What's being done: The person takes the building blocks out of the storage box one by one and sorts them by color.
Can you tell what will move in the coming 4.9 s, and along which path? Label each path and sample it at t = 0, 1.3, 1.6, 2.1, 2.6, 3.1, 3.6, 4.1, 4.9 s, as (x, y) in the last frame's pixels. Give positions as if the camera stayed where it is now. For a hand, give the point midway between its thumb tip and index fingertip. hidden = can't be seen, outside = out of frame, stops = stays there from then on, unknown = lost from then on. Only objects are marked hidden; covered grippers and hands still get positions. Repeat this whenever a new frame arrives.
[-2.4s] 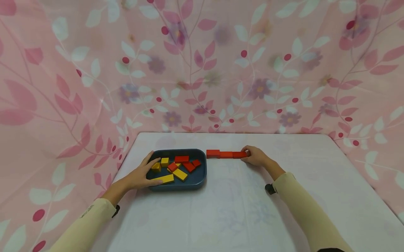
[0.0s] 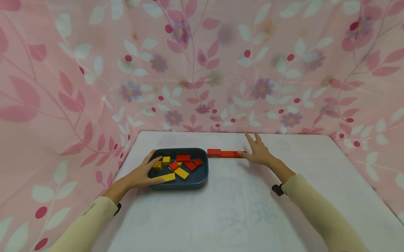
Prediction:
right hand: (241, 143) (197, 157) (186, 163) (177, 162) (180, 162) (183, 166) (183, 166) (180, 161) (183, 154)

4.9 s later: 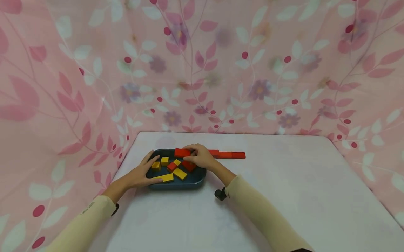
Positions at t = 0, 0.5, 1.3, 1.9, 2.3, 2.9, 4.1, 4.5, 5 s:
red rectangular block: (182, 153) (204, 151) (224, 155) (245, 152) (253, 155) (257, 157) (254, 155) stops
right hand: (181, 155) (202, 154) (223, 158) (245, 156) (253, 157) (257, 159) (255, 157) stops

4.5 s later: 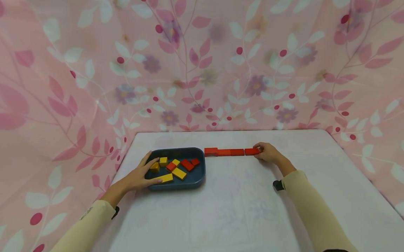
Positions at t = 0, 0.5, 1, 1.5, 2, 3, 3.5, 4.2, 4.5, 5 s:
right hand: (253, 153) (254, 152) (254, 153) (254, 153) (254, 153) (253, 140) (232, 151) (210, 154) (195, 160) (180, 162)

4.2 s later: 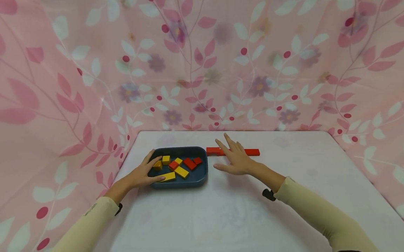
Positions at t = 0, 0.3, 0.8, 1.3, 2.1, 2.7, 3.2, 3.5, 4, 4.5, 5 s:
red rectangular block: (190, 163) (190, 163) (190, 163) (187, 162) (183, 165) (183, 163) (181, 159) (180, 159) (177, 162) (182, 161) (205, 154)
right hand: (213, 154) (199, 158) (183, 161) (181, 162) (181, 166) (182, 166) (175, 161) (172, 161) (170, 164) (175, 164) (198, 156)

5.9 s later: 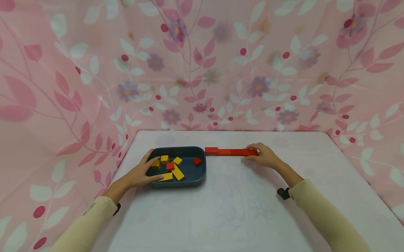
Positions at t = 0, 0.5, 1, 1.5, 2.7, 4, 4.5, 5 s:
red rectangular block: (250, 153) (258, 152) (257, 153) (263, 153) stops
right hand: (246, 155) (255, 154) (253, 156) (259, 155) (262, 154) stops

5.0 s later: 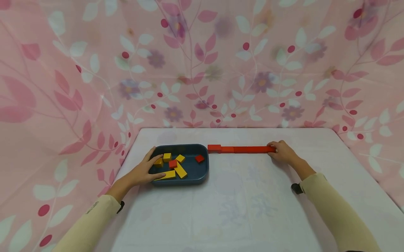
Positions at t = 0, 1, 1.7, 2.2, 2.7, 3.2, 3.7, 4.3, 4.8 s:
small red square block: (199, 158) (199, 158) (199, 158) (199, 158) (199, 158) hidden hidden (186, 167) (184, 163)
right hand: (267, 151) (260, 142) (232, 152) (207, 158) (189, 160) (177, 161) (185, 164) (183, 168) (179, 164)

